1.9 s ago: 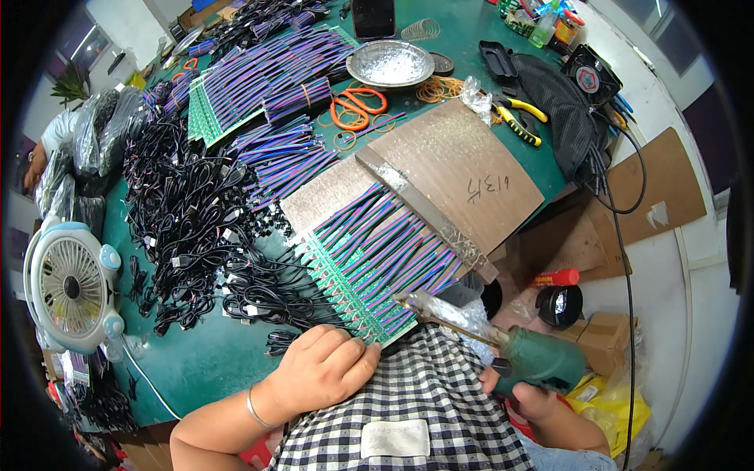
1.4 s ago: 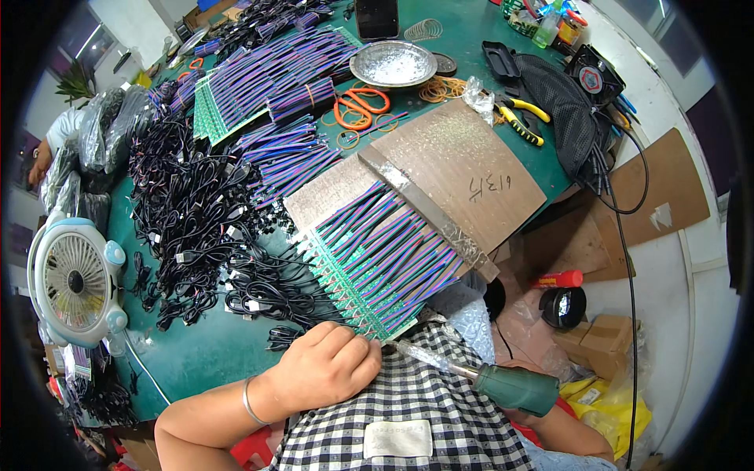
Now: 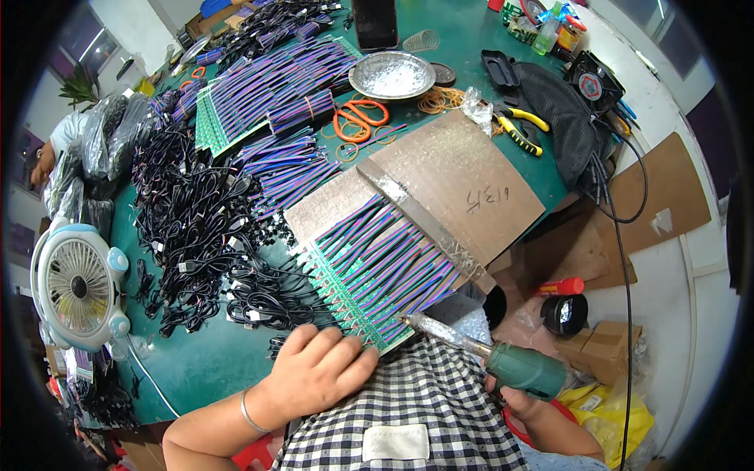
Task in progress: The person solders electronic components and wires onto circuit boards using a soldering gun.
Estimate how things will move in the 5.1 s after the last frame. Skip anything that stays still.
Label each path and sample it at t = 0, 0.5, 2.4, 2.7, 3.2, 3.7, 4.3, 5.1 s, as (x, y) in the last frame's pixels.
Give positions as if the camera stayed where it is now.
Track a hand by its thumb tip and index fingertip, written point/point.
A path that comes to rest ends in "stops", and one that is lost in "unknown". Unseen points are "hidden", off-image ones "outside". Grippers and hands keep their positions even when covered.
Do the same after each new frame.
green soldering gun: (507, 363) (534, 338) (555, 271) (550, 257) (527, 261) (513, 230) (512, 188) (522, 215)
green circuit board with ribbon wires and black cables: (348, 299) (346, 301) (80, 261) hidden (79, 371) stops
green circuit board with ribbon wires: hidden hidden (364, 279) (364, 279) (364, 279) (364, 279) (373, 277) (346, 290)
flat metal bar: (426, 221) (426, 221) (426, 221) (426, 221) (426, 221) (426, 221) (417, 211) (398, 223)
left hand: (359, 366)/(369, 350) (356, 345)/(369, 326) (74, 320)/(64, 305) unknown
right hand: (491, 386)/(487, 371) (522, 370)/(501, 344) (546, 315)/(528, 274) (543, 293)/(517, 263) (516, 303)/(475, 272) (511, 273)/(489, 235) (508, 233)/(498, 200) (512, 268)/(497, 226)

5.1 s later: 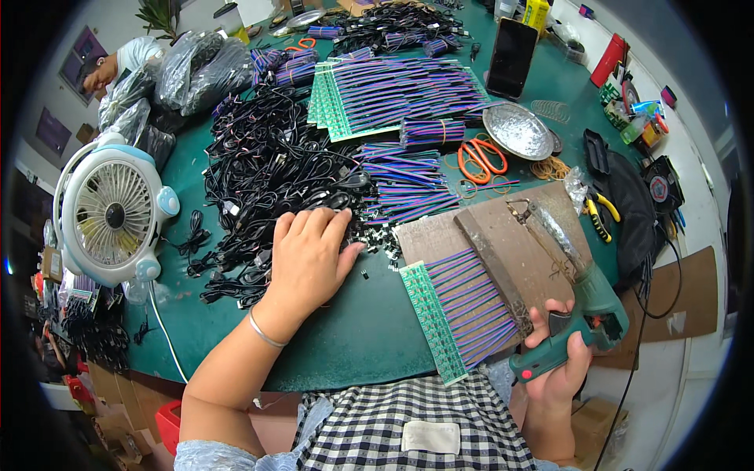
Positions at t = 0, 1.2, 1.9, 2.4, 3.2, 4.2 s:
green soldering gun: (593, 294) (548, 345) (562, 351) (486, 322) (507, 313) (518, 346)
small black electronic component: hidden (377, 281) (377, 296) (448, 362) (469, 357) (406, 285)
left hand: (355, 247)/(348, 215) (369, 286)/(371, 277) (368, 296)/(371, 291) (428, 366)/(434, 356) (455, 371)/(463, 360) (394, 292)/(392, 287)
right hand: (576, 333)/(569, 296) (536, 384)/(532, 341) (560, 392)/(511, 365) (458, 369)/(462, 355) (473, 363)/(471, 357) (498, 374)/(500, 341)

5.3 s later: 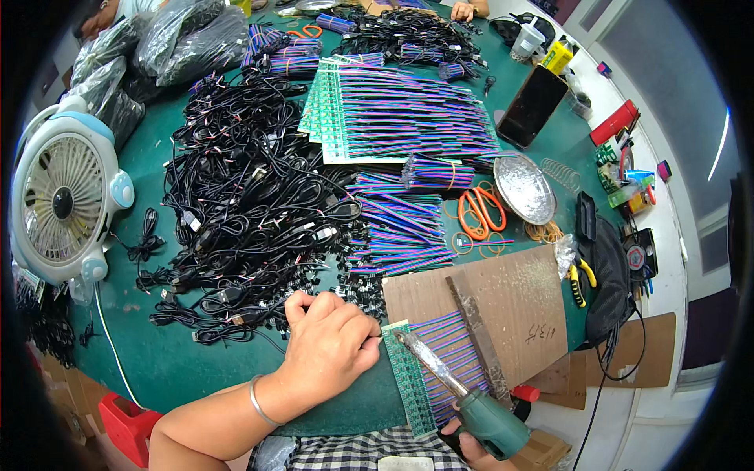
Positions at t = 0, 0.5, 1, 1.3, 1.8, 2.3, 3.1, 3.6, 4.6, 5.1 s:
green soldering gun: (479, 413) (474, 409) (474, 409) (473, 408) (475, 408) (493, 403) (501, 407) (488, 402) (466, 415) (459, 415)
small black electronic component: hidden hidden hidden hidden hidden hidden (359, 309) (385, 350) stops
left hand: (370, 341)/(370, 337) (370, 339)/(369, 337) (371, 339)/(369, 337) (372, 339)/(369, 337) (373, 339)/(371, 337) (370, 337)/(369, 335) (348, 309)/(347, 302) (370, 356)/(372, 347) stops
right hand: (447, 432)/(447, 425) (444, 431)/(446, 425) (448, 430)/(448, 424) (447, 429)/(447, 424) (450, 428)/(449, 424) (460, 424)/(463, 408) (473, 429)/(473, 419) (471, 427)/(472, 401) (450, 432)/(449, 410) (436, 432)/(438, 427)

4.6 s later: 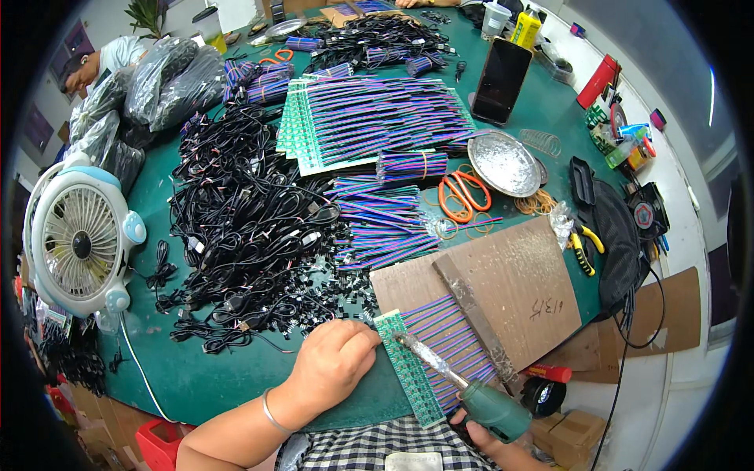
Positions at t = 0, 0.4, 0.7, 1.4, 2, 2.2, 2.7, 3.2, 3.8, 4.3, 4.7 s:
small black electronic component: hidden hidden hidden hidden hidden hidden (332, 291) (345, 315) (387, 352) (384, 345) (384, 346)
right hand: (465, 421)/(464, 398) (449, 422)/(453, 417) (452, 414)/(455, 412) (452, 417)/(451, 417) (457, 415)/(456, 421) (466, 412)/(463, 419) (465, 420)/(461, 422) (466, 408)/(456, 417) (459, 413)/(459, 409) (448, 419)/(450, 415) (443, 429)/(448, 413)

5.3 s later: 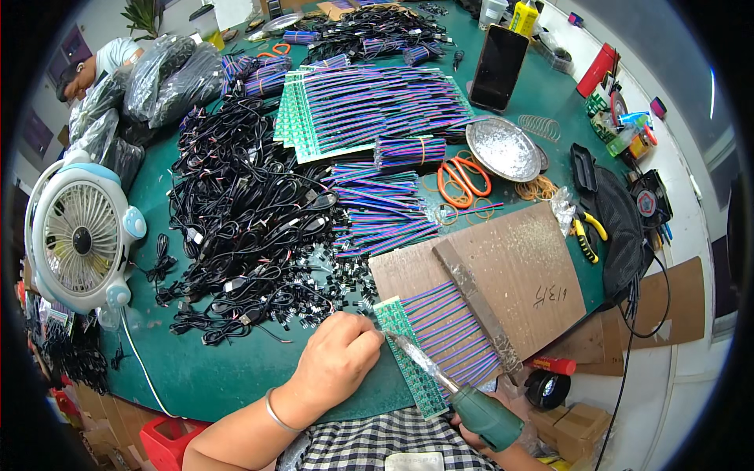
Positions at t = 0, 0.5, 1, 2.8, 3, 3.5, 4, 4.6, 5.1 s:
green soldering gun: (472, 406) (475, 405) (538, 394) (519, 403) (520, 403) (497, 406) (483, 408) (472, 406) (472, 408)
small black electronic component: hidden hidden hidden (338, 321) (351, 337) (391, 343) (391, 343) (391, 343) hidden
left hand: (375, 346)/(378, 339) (375, 347)/(381, 340) (376, 346)/(382, 338) (322, 339)/(332, 332) (335, 340)/(342, 337) (374, 355)/(381, 350) stops
right hand: (453, 412)/(457, 412) (452, 414)/(455, 411) (507, 415)/(510, 394) (504, 423)/(503, 391) (500, 424)/(499, 391) (490, 416)/(478, 403) (470, 416)/(459, 412) (451, 427)/(454, 406) (456, 429)/(459, 403)

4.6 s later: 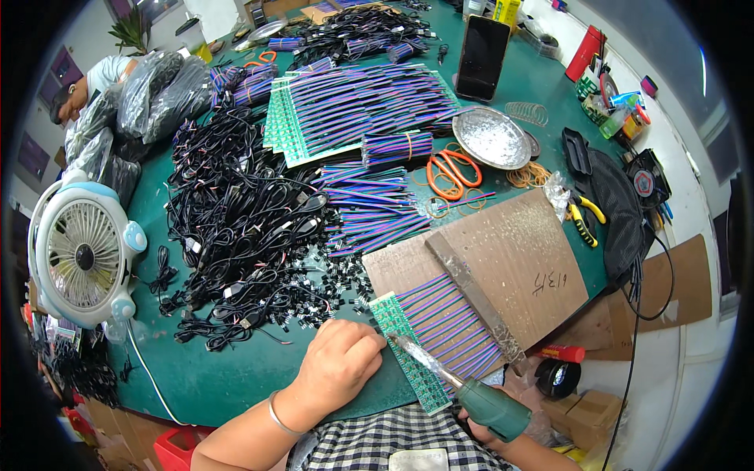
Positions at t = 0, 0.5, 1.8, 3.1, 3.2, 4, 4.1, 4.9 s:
green soldering gun: (477, 399) (477, 401) (507, 395) (486, 403) (487, 403) (491, 403) (492, 402) (481, 403)
small black electronic component: hidden hidden (307, 325) (381, 356) (370, 354) (387, 349) stops
right hand: (457, 422)/(460, 400) (462, 423)/(464, 397) (483, 409)/(479, 396) (463, 413)/(468, 394) (459, 419)/(465, 395) (464, 425)/(469, 393) (465, 423)/(471, 391) (458, 426)/(467, 402)

